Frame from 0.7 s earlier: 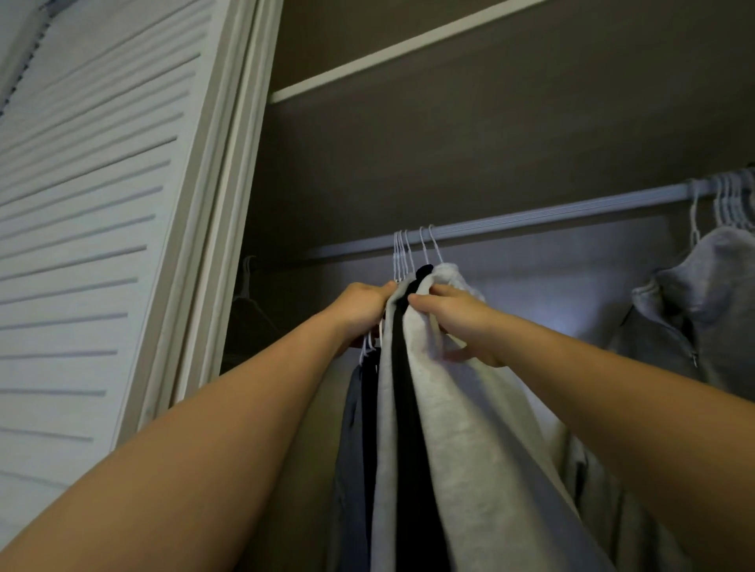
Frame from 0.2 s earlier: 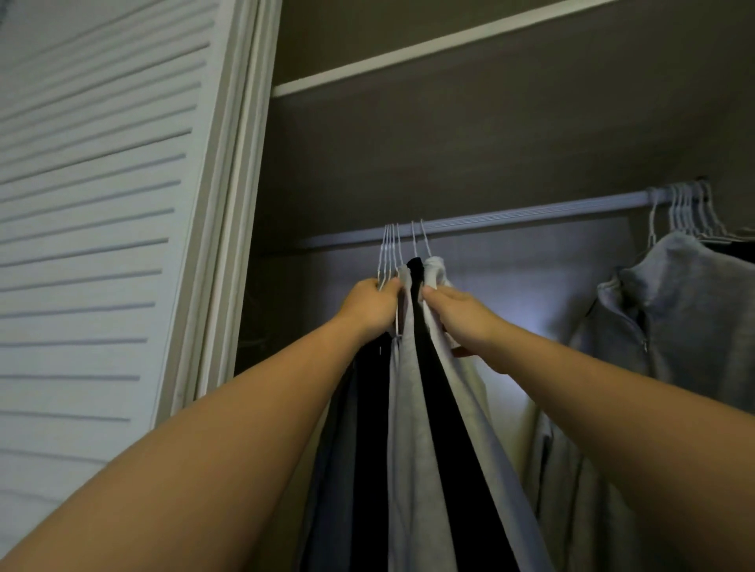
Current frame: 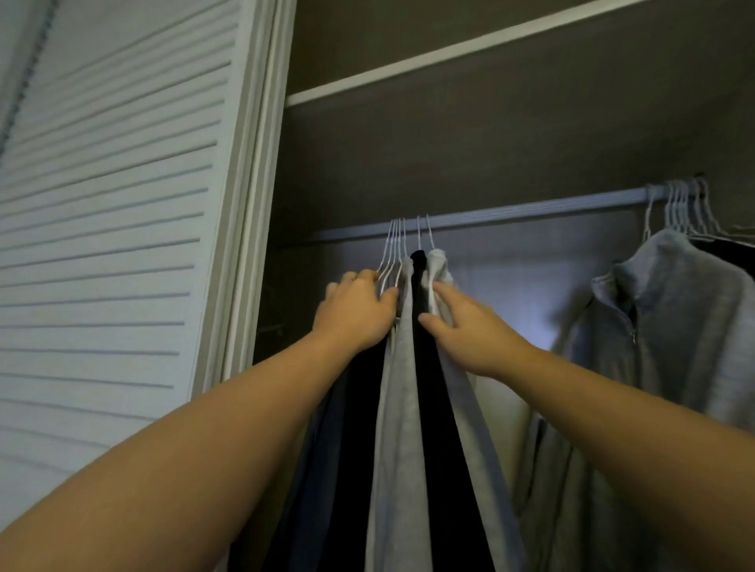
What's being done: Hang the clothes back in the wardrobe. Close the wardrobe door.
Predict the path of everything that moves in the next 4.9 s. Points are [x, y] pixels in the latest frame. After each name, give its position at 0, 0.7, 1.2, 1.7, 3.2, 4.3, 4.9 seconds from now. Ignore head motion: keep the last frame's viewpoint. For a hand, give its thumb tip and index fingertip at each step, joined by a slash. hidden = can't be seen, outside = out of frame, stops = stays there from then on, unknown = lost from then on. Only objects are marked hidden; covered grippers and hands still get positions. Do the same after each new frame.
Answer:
bunch of clothes on white hangers: [399, 419] [436, 456] [436, 456] [436, 456] hidden hidden hidden
white louvered sliding wardrobe door: [112, 283] [112, 283] [9, 353] outside [236, 412] [488, 420] [598, 432]
left hand: [394, 287]/[378, 279] [156, 379]/[164, 312] [110, 469]/[113, 376] [135, 506]/[138, 397] outside/[480, 456] outside outside
right hand: [421, 314]/[426, 288] [237, 442]/[228, 345] [116, 514]/[156, 407] [128, 510]/[167, 403] outside/[579, 436] outside outside

